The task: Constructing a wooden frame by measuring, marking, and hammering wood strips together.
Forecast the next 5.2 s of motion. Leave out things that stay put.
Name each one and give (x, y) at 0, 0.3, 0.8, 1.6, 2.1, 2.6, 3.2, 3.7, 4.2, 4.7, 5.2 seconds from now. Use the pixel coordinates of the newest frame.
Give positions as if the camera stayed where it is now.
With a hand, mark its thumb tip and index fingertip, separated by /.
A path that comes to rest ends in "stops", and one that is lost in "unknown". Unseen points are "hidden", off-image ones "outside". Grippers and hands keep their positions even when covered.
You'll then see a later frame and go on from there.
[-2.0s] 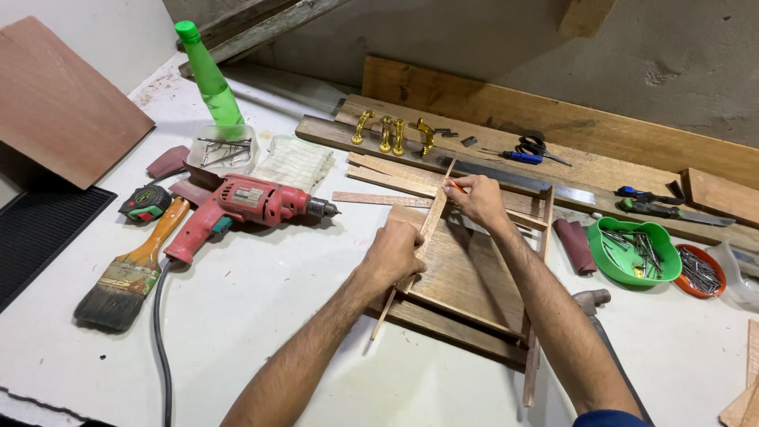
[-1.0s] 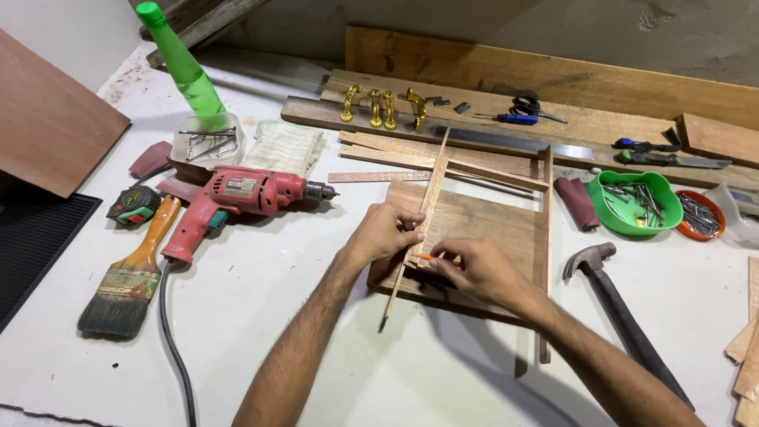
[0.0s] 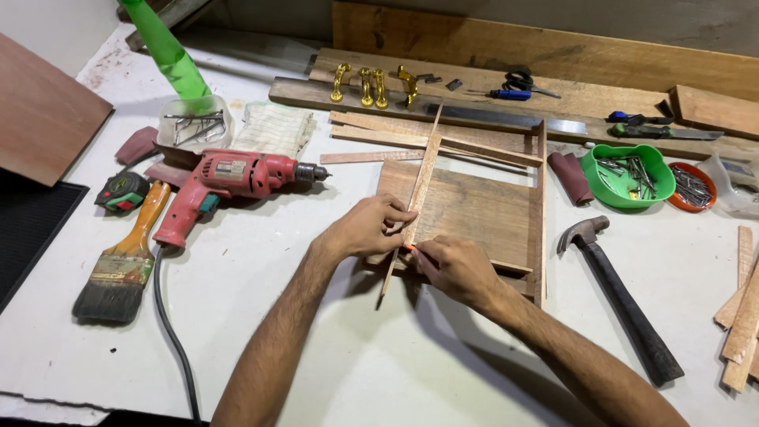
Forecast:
orange pencil: (414, 250) (414, 250) (412, 251) (441, 247) (448, 243) (443, 245) (443, 246) (446, 242) (465, 231) (492, 203) (552, 151)
short wooden strip: (421, 190) (424, 191) (422, 192) (424, 191) (422, 190) (420, 188) (420, 188) (419, 184) (389, 181) (410, 180) (388, 177)
short wooden strip: (498, 266) (498, 266) (498, 266) (498, 266) (460, 260) (455, 260) (455, 260) (458, 259) (470, 254) (476, 242) (476, 242)
left hand: (400, 235)/(416, 213) (408, 244)/(419, 215) (407, 246)/(417, 216) (409, 245)/(419, 215) (404, 243)/(415, 215) (401, 241)/(412, 212) (400, 241)/(412, 212) (404, 223)/(402, 204) (378, 220)/(380, 213) (408, 221)/(405, 215) (494, 169)/(491, 162)
right hand: (415, 258)/(420, 256) (417, 256)/(422, 257) (415, 258)/(420, 254) (438, 250)/(440, 251) (441, 257)/(443, 252) (437, 258)/(438, 254) (436, 258)/(437, 256) (438, 260)/(440, 252) (455, 247)/(457, 234) (490, 214)/(494, 218) (561, 158)/(558, 141)

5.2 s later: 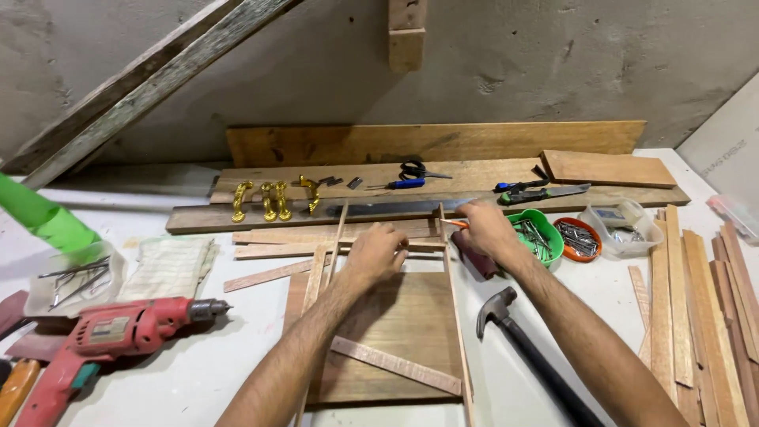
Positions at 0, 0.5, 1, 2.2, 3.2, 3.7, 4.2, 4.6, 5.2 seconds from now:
orange pencil: (457, 223) (449, 213) (446, 210) (446, 207) (448, 197) (377, 286) (354, 335) (341, 338) (341, 338)
steel ruler: (401, 208) (403, 204) (390, 203) (397, 201) (362, 221) (286, 417) outside outside outside
left hand: (405, 254)/(401, 246) (432, 252)/(424, 248) (432, 215)/(431, 195) (429, 218)/(428, 197) (404, 222)/(408, 193) (325, 388)/(315, 362) outside/(296, 410) outside/(294, 400) (327, 404)/(299, 379)
right hand: (465, 229)/(460, 213) (461, 214)/(447, 195) (461, 217)/(451, 198) (462, 213)/(451, 198) (435, 203)/(440, 193) (359, 316)/(361, 305) (335, 366)/(331, 365) (320, 370)/(320, 371) (320, 365)/(322, 369)

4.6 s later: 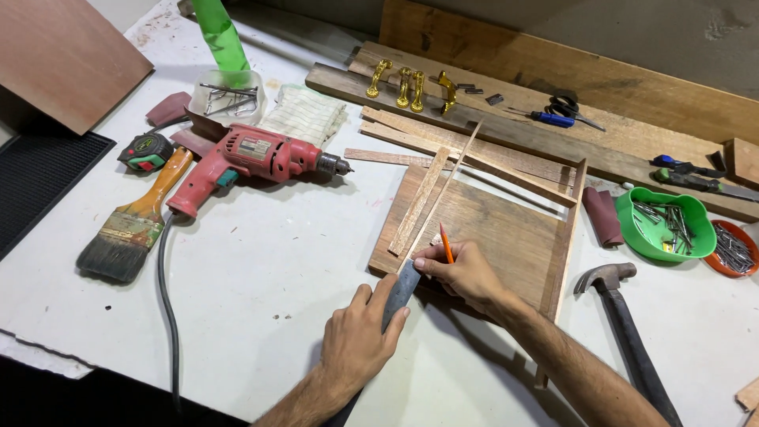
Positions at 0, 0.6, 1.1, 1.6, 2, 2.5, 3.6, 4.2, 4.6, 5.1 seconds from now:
orange pencil: (447, 246) (445, 246) (446, 247) (443, 250) (432, 255) (420, 262) (442, 251) (422, 270) (441, 261) (478, 242)
H-shaped wooden frame: (517, 179) (517, 179) (517, 179) (517, 179) (517, 179) (517, 179) (517, 179) (522, 181) (534, 179) (563, 124)
steel ruler: (379, 326) (377, 341) (377, 345) (380, 345) (381, 349) (381, 348) (378, 347) (337, 330) (347, 339) (366, 312)
left hand: (405, 313)/(390, 278) (418, 295)/(398, 263) (418, 290)/(403, 261) (418, 292)/(408, 265) (416, 290)/(406, 266) (415, 288)/(405, 266) (414, 292)/(404, 266) (378, 253)/(370, 230) (400, 260)/(400, 237) (432, 251)/(431, 216)
right hand: (418, 264)/(415, 265) (418, 261)/(415, 265) (421, 262)/(417, 266) (421, 261)/(419, 265) (434, 264)/(435, 245) (429, 272)/(431, 260) (441, 259)/(439, 250) (405, 276)/(426, 278) (423, 268)/(426, 273) (445, 238)/(441, 232)

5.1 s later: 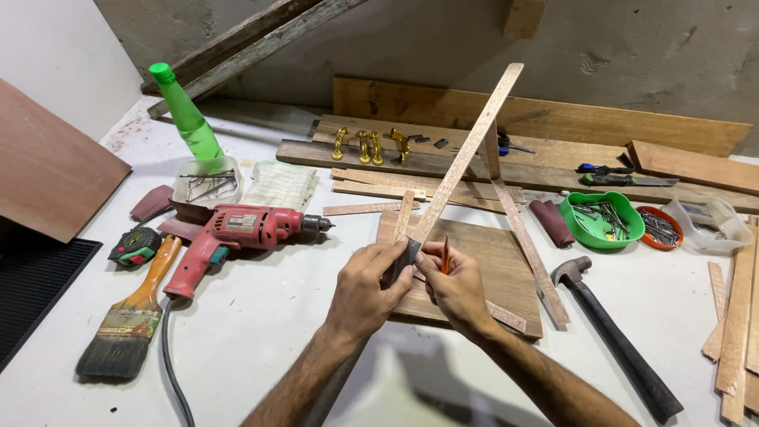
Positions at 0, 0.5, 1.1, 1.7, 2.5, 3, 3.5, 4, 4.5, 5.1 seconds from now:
orange pencil: (446, 256) (432, 264) (423, 265) (422, 265) (421, 267) (420, 266) (420, 267) (413, 235) hidden hidden
H-shaped wooden frame: (491, 148) (467, 150) (462, 153) (464, 153) (465, 154) (464, 154) (464, 154) (462, 155) (460, 156) (470, 160)
steel ruler: (362, 338) (385, 274) (381, 267) (387, 256) (386, 260) (386, 259) (385, 259) (383, 257) (382, 260) (383, 272)
left hand: (408, 270)/(402, 241) (398, 273)/(387, 253) (390, 272)/(382, 250) (385, 277)/(379, 252) (382, 278)/(376, 255) (384, 278)/(377, 253) (386, 278)/(377, 253) (375, 274)/(372, 254) (377, 272)/(372, 255) (386, 275)/(384, 266)
right hand: (418, 259)/(413, 255) (405, 265)/(396, 257) (395, 264)/(387, 257) (393, 266)/(385, 259) (394, 267)/(384, 260) (394, 267)/(384, 263) (392, 268)/(383, 262) (423, 239)/(407, 225) (396, 248)/(399, 238) (389, 256)/(404, 248)

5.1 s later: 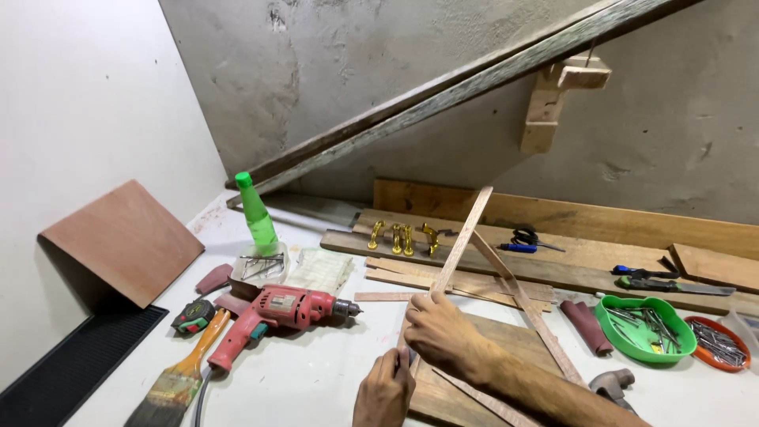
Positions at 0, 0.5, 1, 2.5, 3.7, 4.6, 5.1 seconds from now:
orange pencil: hidden hidden (447, 291) (539, 333) (488, 308) (517, 268) (533, 262)
H-shaped wooden frame: (490, 255) (491, 252) (492, 250) (480, 252) (463, 256) (454, 260) (454, 260)
steel ruler: (404, 359) (411, 348) (412, 349) (333, 407) stops
left hand: (408, 362)/(406, 352) (407, 356)/(404, 348) (414, 364)/(407, 341) (429, 343)/(419, 329) (406, 334)/(399, 322) (488, 307)/(480, 295) (476, 298)/(469, 288)
right hand: (412, 343)/(427, 336) (428, 343)/(425, 328) (431, 315)/(446, 315) (530, 355)/(549, 359) (492, 324)/(496, 319) (536, 287)/(528, 270) (521, 278)/(519, 274)

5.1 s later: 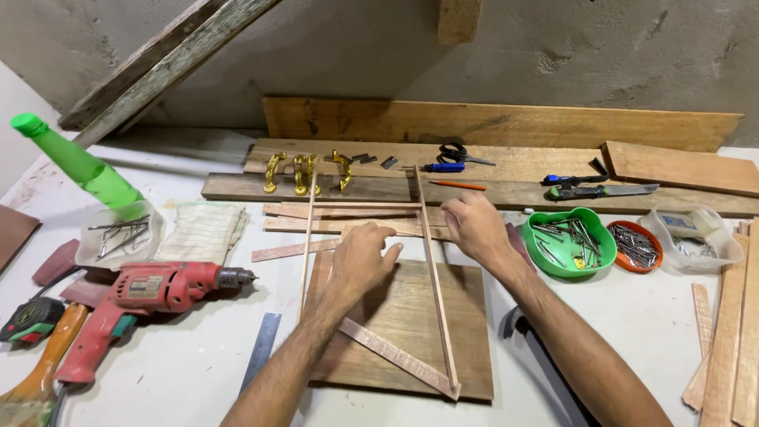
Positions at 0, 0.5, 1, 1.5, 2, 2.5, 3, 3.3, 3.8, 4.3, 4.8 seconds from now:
H-shaped wooden frame: (366, 206) (366, 206) (375, 210) (379, 214) (407, 212) (407, 214) (421, 171) (437, 156) (451, 139) (444, 156) (447, 152)
short wooden strip: (397, 357) (396, 355) (423, 303) (450, 296) (467, 304) (461, 299) (436, 286) (416, 276) (455, 246) (426, 285) (428, 279)
left hand: (399, 246)/(391, 234) (322, 318)/(301, 292) (329, 332)/(304, 308) (327, 330)/(314, 316) (341, 316)/(333, 304) (343, 312)/(336, 290) (352, 271)/(342, 234) (371, 255)/(360, 215) (378, 263)/(367, 219) (390, 269)/(368, 221) (359, 244)/(352, 200)
right hand: (450, 212)/(448, 207) (385, 352)/(394, 338) (424, 290)/(422, 278) (447, 316)/(457, 294) (465, 316)/(479, 298) (461, 312)/(475, 302) (437, 299)/(453, 299) (417, 298)/(428, 295) (458, 266)/(456, 270) (411, 296)/(412, 272) (419, 293)/(417, 280)

